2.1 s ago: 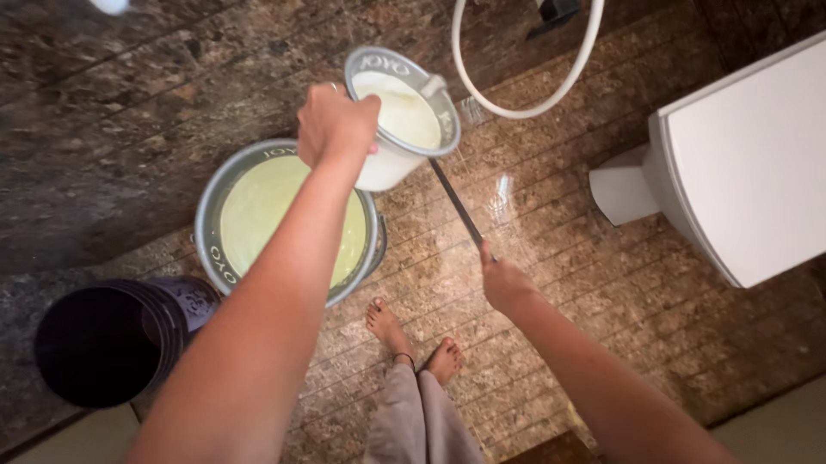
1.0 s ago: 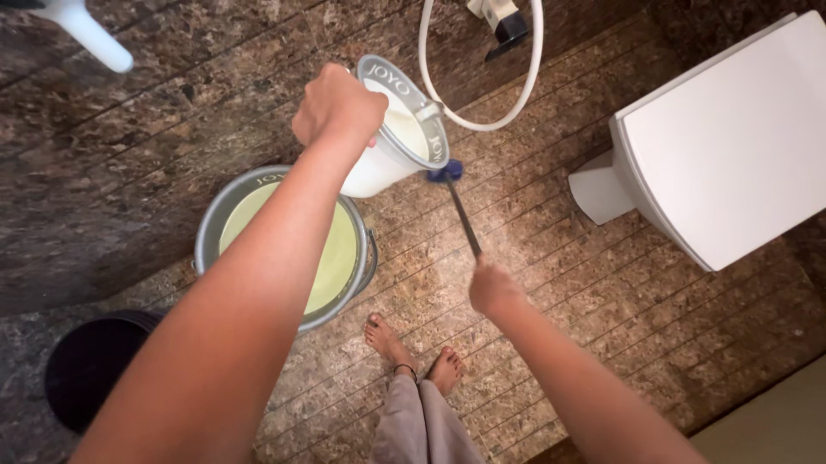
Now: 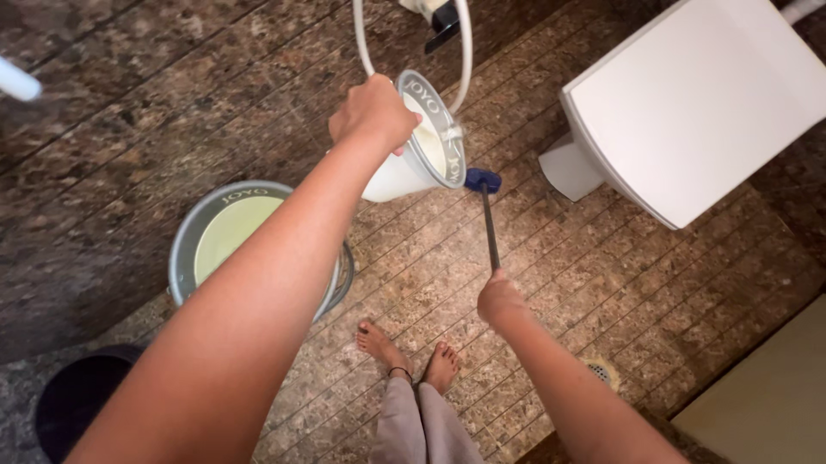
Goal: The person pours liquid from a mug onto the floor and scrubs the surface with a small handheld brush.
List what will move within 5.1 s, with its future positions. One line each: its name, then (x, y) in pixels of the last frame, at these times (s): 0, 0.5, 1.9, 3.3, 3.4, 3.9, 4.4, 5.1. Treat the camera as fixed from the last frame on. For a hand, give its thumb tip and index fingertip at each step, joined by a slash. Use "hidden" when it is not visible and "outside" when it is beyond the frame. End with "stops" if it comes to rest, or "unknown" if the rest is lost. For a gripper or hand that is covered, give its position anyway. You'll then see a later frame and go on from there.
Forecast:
white mug with grey rim: (418, 144) (490, 168) (433, 221) (475, 240) (486, 261) (582, 360) (816, 393) outside
long-handled blue scrub brush: (490, 229) (502, 250) (506, 217) (509, 211) (502, 207) (459, 226) (538, 281) (616, 324)
left hand: (419, 114)/(396, 116) (485, 125)/(483, 104) (477, 232)/(464, 251) (513, 239)/(502, 252) (502, 233)/(493, 251) (405, 261)/(404, 252) (490, 270)/(487, 267) (571, 353)/(562, 343)
right hand: (491, 291)/(502, 275) (493, 310)/(509, 287) (496, 233)/(490, 239) (514, 253)/(510, 258) (510, 261)/(507, 266) (613, 381)/(614, 393) outside outside

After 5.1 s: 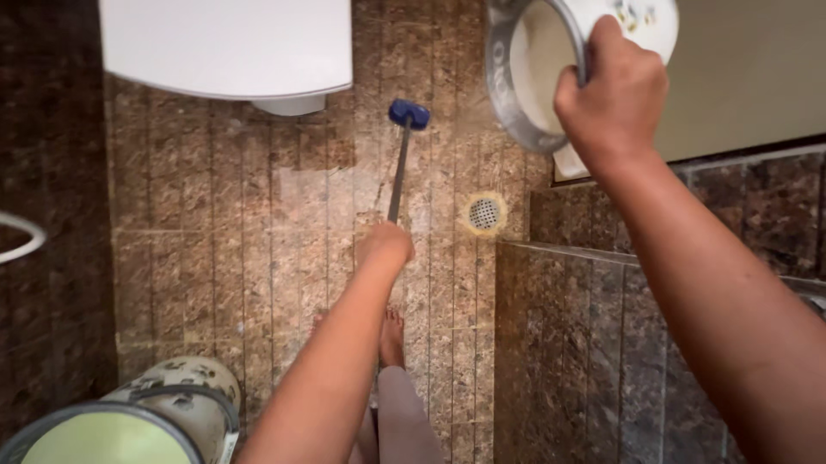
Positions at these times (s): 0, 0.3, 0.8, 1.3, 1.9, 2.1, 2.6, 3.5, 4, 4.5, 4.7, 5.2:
white mug with grey rim: (568, 64) (594, 18) (544, 239) (564, 182) (554, 57) (561, 62) (606, 13) (569, 67) (567, 44) (539, 17) (529, 11) outside
long-handled blue scrub brush: (399, 178) (396, 191) (404, 175) (418, 90) (419, 111) (389, 164) (396, 158) (387, 184) (386, 178) (395, 166) (402, 122) (401, 134)
left hand: (398, 243)/(392, 240) (388, 262)/(382, 261) (398, 252)/(393, 264) (397, 150)/(388, 153) (389, 167)/(382, 170) (359, 234)/(347, 242) (375, 215)/(360, 227) (368, 258)/(358, 267) (366, 258)/(356, 266) (379, 241)/(364, 250) (385, 194)/(380, 200) (381, 209)/(378, 206)
right hand: (591, 71)/(595, 68) (603, 50)/(600, 52) (577, 264)/(586, 267) (600, 208)/(608, 206) (594, 22)/outside (583, 38)/(577, 18) (581, 40)/(584, 38) (629, 79)/(628, 82) (633, 61)/(623, 59) (600, 41)/(598, 39) (603, 9)/(599, 11) outside

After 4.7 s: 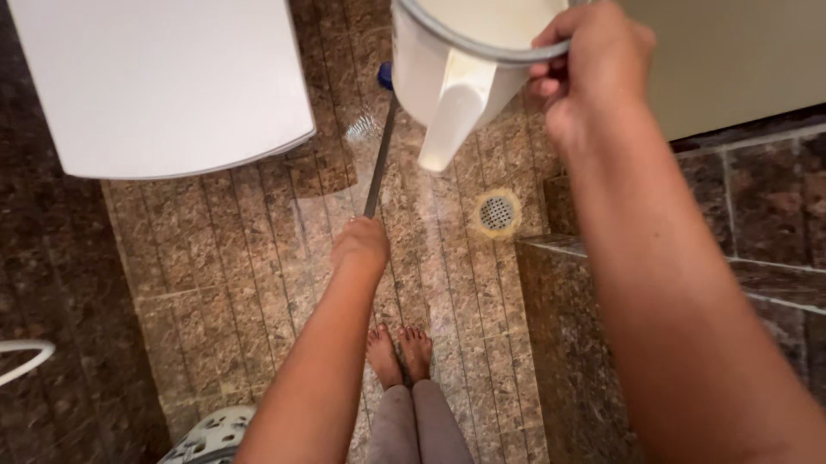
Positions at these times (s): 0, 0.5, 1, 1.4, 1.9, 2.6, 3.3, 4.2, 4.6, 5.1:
white mug with grey rim: (475, 49) (468, 33) (428, 29) (433, 30) (436, 29) (451, 105) (441, 78) (449, 50) (456, 38) (479, 49)
long-handled blue scrub brush: (381, 161) (381, 173) (368, 169) (366, 136) (356, 163) (356, 213) (355, 207) (372, 208) (399, 201) (410, 197)
left hand: (377, 238)/(373, 244) (375, 254)/(372, 250) (359, 227)/(355, 226) (357, 192)/(351, 197) (349, 212)/(343, 218) (361, 246)/(358, 244) (355, 240)/(351, 243) (369, 248)/(359, 262) (392, 248)/(383, 249) (402, 254)/(394, 244)
right hand: (558, 32)/(553, 36) (548, 4)/(555, 13) (514, 16)/(524, 14) (507, 28)/(525, 20) (512, 50)/(528, 33) (528, 106)/(534, 85) (517, 88)/(532, 65) (532, 67)/(543, 42) (538, 53)/(553, 27) (563, 68)/(577, 43)

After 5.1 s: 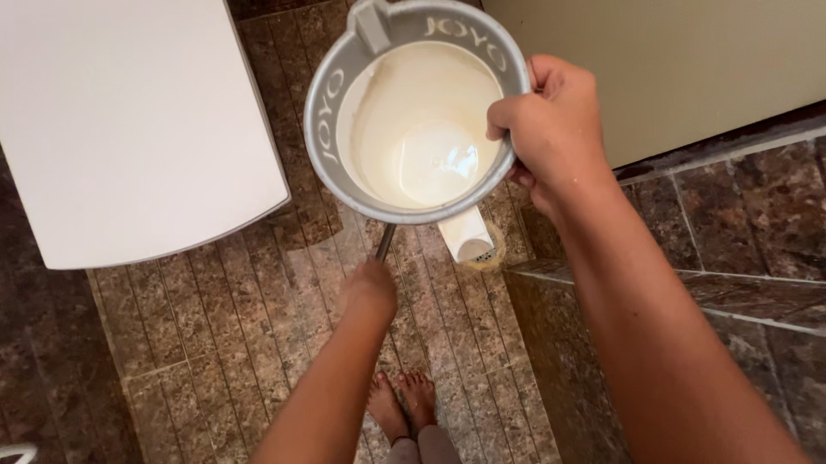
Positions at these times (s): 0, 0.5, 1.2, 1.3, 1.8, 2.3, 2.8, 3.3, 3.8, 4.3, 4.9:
white mug with grey rim: (417, 116) (426, 127) (425, 120) (426, 118) (435, 103) (428, 109) (415, 108) (403, 112) (393, 113) (395, 105) (401, 102)
long-handled blue scrub brush: (386, 240) (399, 251) (365, 256) (367, 238) (356, 231) (356, 242) (357, 249) (357, 258) (363, 266) (359, 256) (332, 273)
left hand: (383, 297)/(375, 288) (402, 293)/(393, 291) (367, 307)/(365, 297) (369, 276)/(361, 273) (361, 262)/(351, 278) (363, 276)/(355, 290) (362, 278)/(349, 289) (359, 287)/(350, 300) (368, 305)/(361, 312) (366, 293)/(354, 305) (321, 330)/(310, 347)
right hand: (496, 126)/(504, 104) (504, 136)/(513, 115) (507, 133)/(514, 115) (506, 130)/(517, 113) (515, 121)/(523, 99) (511, 124)/(514, 103) (497, 119)/(503, 97) (485, 123)/(490, 98) (478, 119)/(484, 99) (478, 113)/(491, 95) (484, 113)/(495, 90)

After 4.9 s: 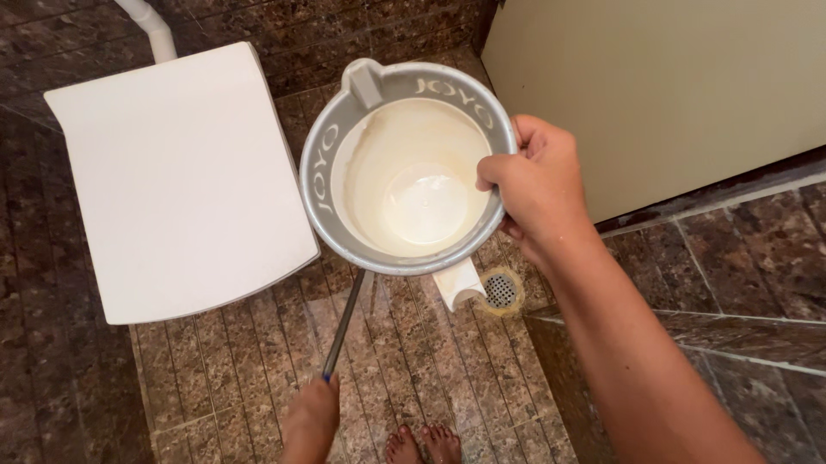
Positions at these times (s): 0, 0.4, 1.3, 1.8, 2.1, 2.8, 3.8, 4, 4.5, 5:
white mug with grey rim: (409, 169) (417, 168) (433, 153) (436, 151) (434, 152) (443, 148) (442, 151) (445, 149) (455, 147) (453, 132)
long-handled blue scrub brush: (346, 320) (351, 311) (361, 290) (346, 314) (342, 354) (355, 296) (365, 329) (367, 345) (393, 274) (365, 319)
left hand: (334, 378)/(323, 396) (362, 277)/(358, 284) (362, 327)/(352, 344) (336, 375)/(327, 381) (324, 387)/(312, 398) (343, 335)/(331, 342) (356, 403)/(347, 409) (353, 422)/(344, 428) (394, 293)/(389, 306) (350, 395)/(337, 411)
right hand: (481, 176)/(490, 158) (490, 176)/(498, 156) (509, 164)/(520, 141) (514, 160)/(519, 138) (515, 164)/(513, 135) (521, 162)/(521, 134) (518, 167)/(522, 142) (518, 167)/(521, 141) (528, 169)/(530, 144) (531, 148)/(539, 123)

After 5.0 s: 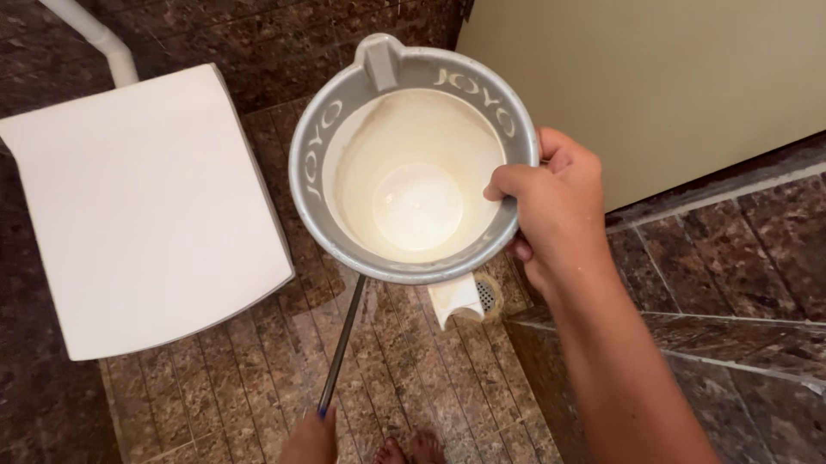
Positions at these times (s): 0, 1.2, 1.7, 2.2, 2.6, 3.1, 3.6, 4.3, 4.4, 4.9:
white mug with grey rim: (414, 168) (478, 173) (452, 131) (413, 110) (358, 125) (352, 167) (339, 159) (328, 176) (335, 181) (262, 162)
long-handled blue scrub brush: (345, 336) (336, 263) (336, 231) (333, 311) (343, 297) (330, 270) (314, 259) (322, 278) (323, 282) (361, 236)
left hand: (332, 415)/(319, 433) (346, 339)/(338, 353) (326, 304)/(322, 305) (323, 400)/(309, 421) (345, 321)/(337, 320) (271, 227)/(339, 253) (279, 227)/(318, 237) (290, 244)/(324, 262) (290, 247)/(328, 264) (248, 242)/(285, 252)
right hand: (489, 183)/(496, 158) (521, 151)/(525, 144) (497, 100)/(499, 87) (470, 81)/(477, 79) (406, 140)/(416, 139) (373, 204)/(376, 202) (365, 201)/(370, 195) (350, 254)/(343, 260) (333, 256)/(334, 265) (363, 248)/(359, 255)

